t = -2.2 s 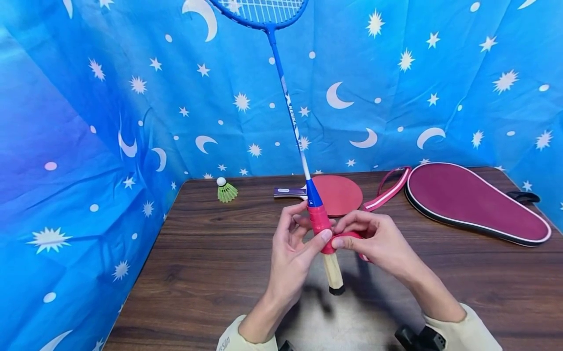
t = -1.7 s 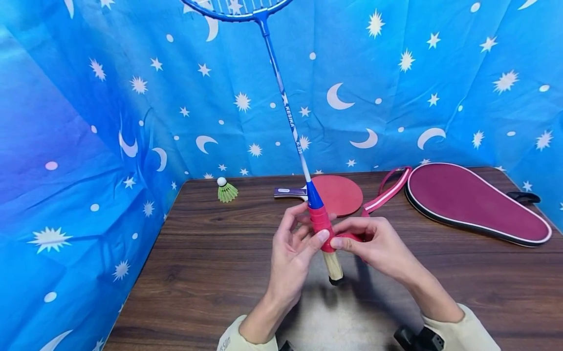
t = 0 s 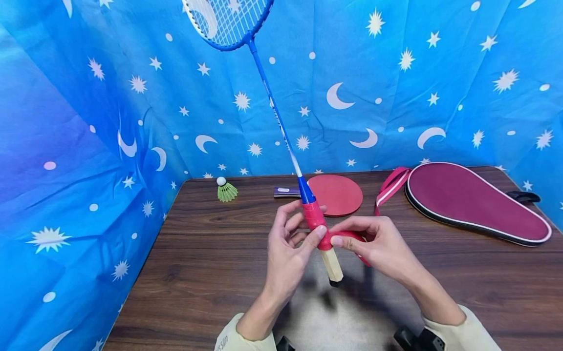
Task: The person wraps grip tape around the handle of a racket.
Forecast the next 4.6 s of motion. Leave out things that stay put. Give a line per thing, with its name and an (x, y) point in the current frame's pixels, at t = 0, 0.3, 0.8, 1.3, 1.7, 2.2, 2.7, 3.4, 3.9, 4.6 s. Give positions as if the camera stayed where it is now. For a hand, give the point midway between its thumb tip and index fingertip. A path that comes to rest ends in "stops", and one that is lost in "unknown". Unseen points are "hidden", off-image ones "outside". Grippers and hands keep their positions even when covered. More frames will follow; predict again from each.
blue badminton racket: (275, 111) (284, 113) (267, 112) (268, 117) (277, 109) (313, 100) (313, 97) (321, 98) (285, 100) (279, 101)
left hand: (319, 214) (321, 215) (324, 220) (325, 219) (328, 218) (334, 223) (328, 220) (325, 219) (324, 218) (329, 221)

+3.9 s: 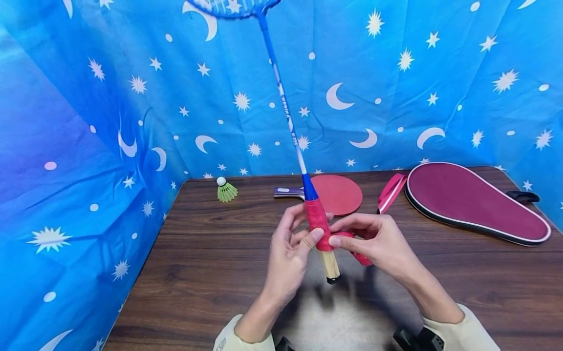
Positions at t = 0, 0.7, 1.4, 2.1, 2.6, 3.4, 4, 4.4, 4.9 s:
blue badminton racket: (284, 100) (279, 102) (269, 120) (277, 112) (291, 102) (287, 94) (271, 100) (270, 103) (281, 97)
left hand: (323, 218) (329, 221) stops

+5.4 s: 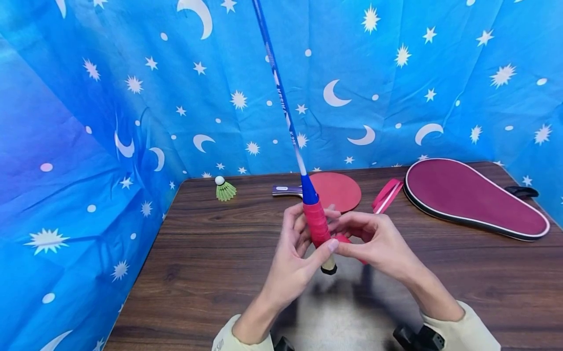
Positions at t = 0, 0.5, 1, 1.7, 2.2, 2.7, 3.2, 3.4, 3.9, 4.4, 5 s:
blue badminton racket: (279, 86) (278, 87) (297, 87) (264, 109) (262, 108) (260, 109) (249, 109) (249, 109) (251, 107) (265, 96) (273, 93)
left hand: (329, 223) (326, 226) (326, 220) (317, 213) (319, 218) (318, 217) (316, 215) (316, 216) (321, 217) (329, 219) (326, 218)

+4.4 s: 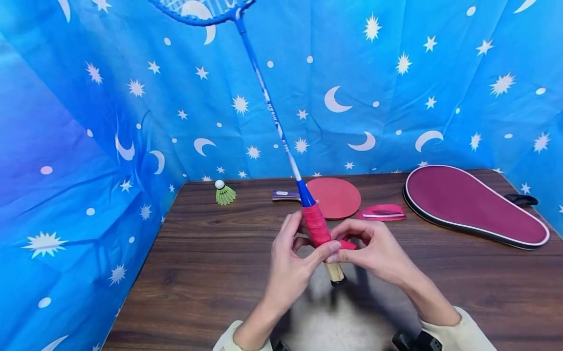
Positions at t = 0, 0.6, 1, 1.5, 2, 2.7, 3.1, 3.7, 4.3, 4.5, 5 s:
blue badminton racket: (268, 101) (277, 99) (250, 107) (268, 108) (275, 89) (283, 88) (274, 89) (247, 103) (254, 101) (251, 109) (265, 97)
right hand: (333, 246) (336, 246) (337, 242) (339, 240) (336, 238) (335, 238) (338, 235) (339, 239) (344, 238) (343, 239) (348, 244)

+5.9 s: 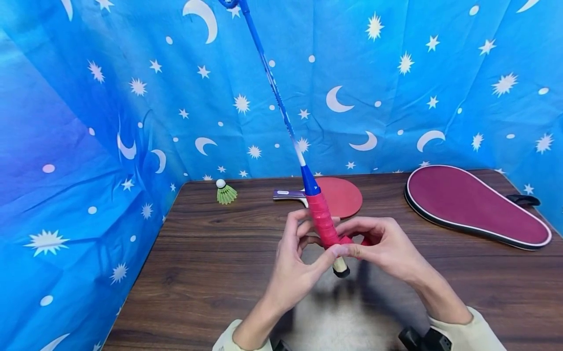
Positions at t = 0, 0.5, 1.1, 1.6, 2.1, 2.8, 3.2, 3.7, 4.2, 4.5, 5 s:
blue badminton racket: (276, 94) (274, 95) (268, 97) (258, 96) (275, 92) (253, 105) (231, 120) (234, 116) (230, 123) (245, 113) (250, 96)
red grip tape: (346, 241) (346, 244) (349, 250) (348, 244) (346, 245) (349, 245) (350, 243) (343, 243) (341, 247) (337, 249) (355, 243)
right hand: (342, 239) (340, 243) (346, 248) (344, 244) (339, 246) (338, 248) (339, 244) (335, 245) (339, 249) (341, 251) (346, 246)

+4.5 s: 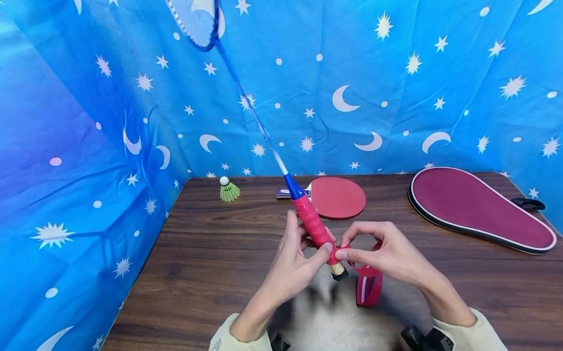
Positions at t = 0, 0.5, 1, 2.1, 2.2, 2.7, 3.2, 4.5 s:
blue badminton racket: (252, 110) (259, 94) (302, 93) (248, 113) (251, 112) (241, 125) (255, 112) (271, 107)
red grip tape: (342, 249) (360, 243) (357, 244) (357, 247) (358, 247) (359, 248) (357, 247) (354, 248)

